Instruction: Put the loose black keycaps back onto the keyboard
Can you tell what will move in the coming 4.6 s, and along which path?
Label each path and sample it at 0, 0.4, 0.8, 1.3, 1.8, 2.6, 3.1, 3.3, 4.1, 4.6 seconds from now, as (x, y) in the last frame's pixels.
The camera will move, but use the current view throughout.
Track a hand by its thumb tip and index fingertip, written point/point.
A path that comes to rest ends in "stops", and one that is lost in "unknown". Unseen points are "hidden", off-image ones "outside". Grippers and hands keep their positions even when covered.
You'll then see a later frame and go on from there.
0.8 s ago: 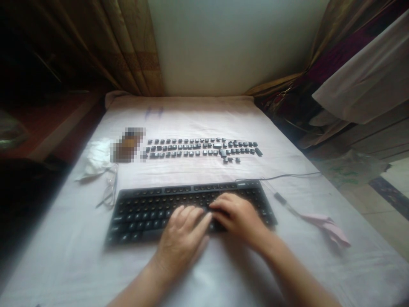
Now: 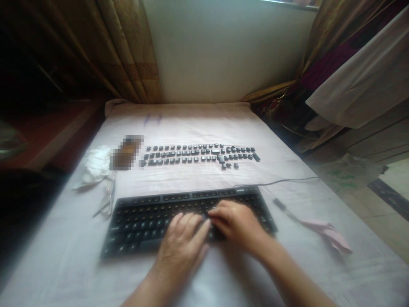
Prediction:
left hand: (207, 241)/(210, 223) (207, 240)/(210, 222) (207, 241)/(210, 222) (208, 241)/(210, 223) (208, 240)/(211, 223) (207, 240)/(210, 222) (207, 240)/(210, 223) (208, 240)/(211, 223) (202, 242)/(210, 231) (201, 239)/(209, 228)
right hand: (213, 217)/(206, 216) (214, 217)/(207, 215) (214, 217)/(206, 215) (214, 216)/(207, 215) (225, 215)/(216, 215) (215, 218)/(210, 222) (221, 220)/(212, 219) (248, 209)/(238, 203) (263, 200)/(256, 195) (262, 200)/(254, 195)

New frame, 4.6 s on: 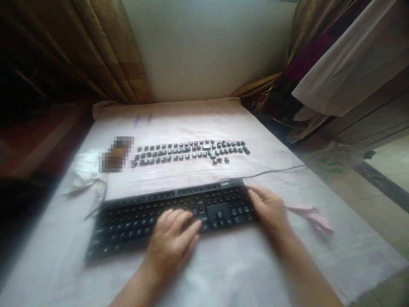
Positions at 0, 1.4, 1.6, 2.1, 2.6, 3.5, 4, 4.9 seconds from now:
black keycap: (215, 162) (215, 162) (215, 161) (220, 159) (232, 203) stops
left hand: (193, 232)/(200, 221) (181, 224)/(187, 218) (181, 224)/(188, 218) (182, 224)/(188, 219) (183, 224)/(190, 219) (183, 225)/(190, 221) (183, 224)/(189, 220) (231, 222)/(233, 206)
right hand: (250, 191)/(244, 186) (215, 160)/(214, 161) (215, 162)/(214, 161) (222, 161)/(221, 160) (235, 204)/(230, 202) (233, 202)/(229, 203) (234, 201)/(230, 204) (234, 199)/(228, 200)

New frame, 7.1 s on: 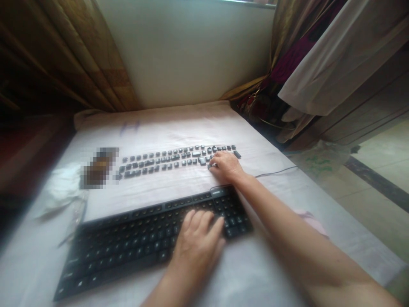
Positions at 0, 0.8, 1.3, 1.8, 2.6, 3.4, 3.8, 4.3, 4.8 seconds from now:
black keycap: (210, 166) (230, 210) (230, 214) (228, 214) (229, 213) (229, 213) (229, 214) hidden hidden
right hand: (211, 167)/(210, 165) (235, 214)/(231, 211) (233, 215)/(230, 214) (231, 214)/(225, 213) (232, 214)/(227, 212) (233, 213)/(228, 213) (231, 213)/(226, 214) (229, 176)/(224, 175) (218, 168)/(216, 164)

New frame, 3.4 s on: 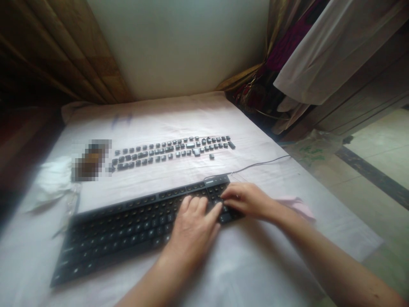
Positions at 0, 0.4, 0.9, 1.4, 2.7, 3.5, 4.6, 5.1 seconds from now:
black keycap: (212, 157) (212, 157) (212, 157) (211, 156) (228, 199) (229, 198) hidden hidden
left hand: (217, 222)/(221, 204) (219, 221)/(221, 206) (217, 221)/(222, 203) (217, 221)/(221, 203) (218, 222)/(222, 202) (230, 223)/(229, 201) (229, 220)/(228, 201) (168, 215)/(170, 197)
right hand: (226, 201)/(221, 201) (224, 200)/(220, 202) (222, 166)/(218, 165) (212, 159)/(210, 155) (232, 201)/(227, 200) (232, 201)/(225, 198) (242, 191)/(234, 189) (241, 192)/(234, 189)

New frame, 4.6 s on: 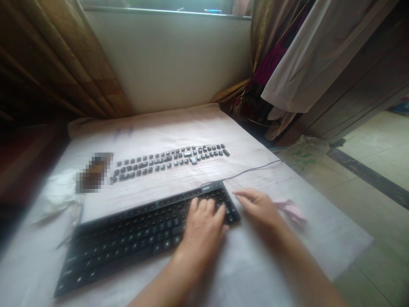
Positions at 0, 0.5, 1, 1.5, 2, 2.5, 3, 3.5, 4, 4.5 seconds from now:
black keyboard: (155, 229) (158, 230) (166, 224) (180, 221) (186, 222) stops
black keycap: (113, 180) (113, 180) (113, 180) (113, 180) (113, 180) (114, 182) (114, 183) (109, 210) (99, 220) (100, 237)
left hand: (226, 225)/(224, 206) (167, 221)/(169, 204) unknown
right hand: (237, 196)/(229, 195) (236, 197)/(230, 194) (236, 197)/(232, 193) (245, 198)/(242, 196) (232, 195)/(229, 188) (206, 193)/(202, 188) (185, 199)/(178, 195) (136, 213)/(128, 210) (109, 220)/(109, 219) (115, 233)/(110, 236)

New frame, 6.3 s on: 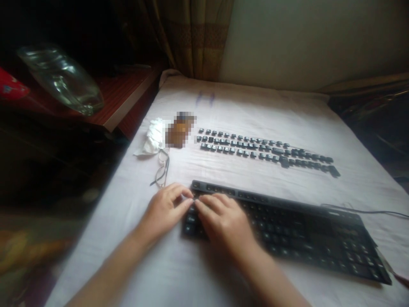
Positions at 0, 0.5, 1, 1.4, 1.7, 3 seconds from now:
black keycap: (203, 147) (203, 147) (203, 147) (203, 147) (202, 146) (202, 202)
left hand: (189, 199)/(190, 201) (188, 199)/(189, 202) (183, 190)/(185, 192) (182, 189)/(184, 190) (182, 189)/(184, 191) (192, 210)/(203, 205)
right hand: (201, 209)/(194, 202) (199, 212)/(194, 203) (217, 192)/(212, 192) (209, 150)/(207, 148) (202, 147)/(203, 147) (206, 204)/(202, 200)

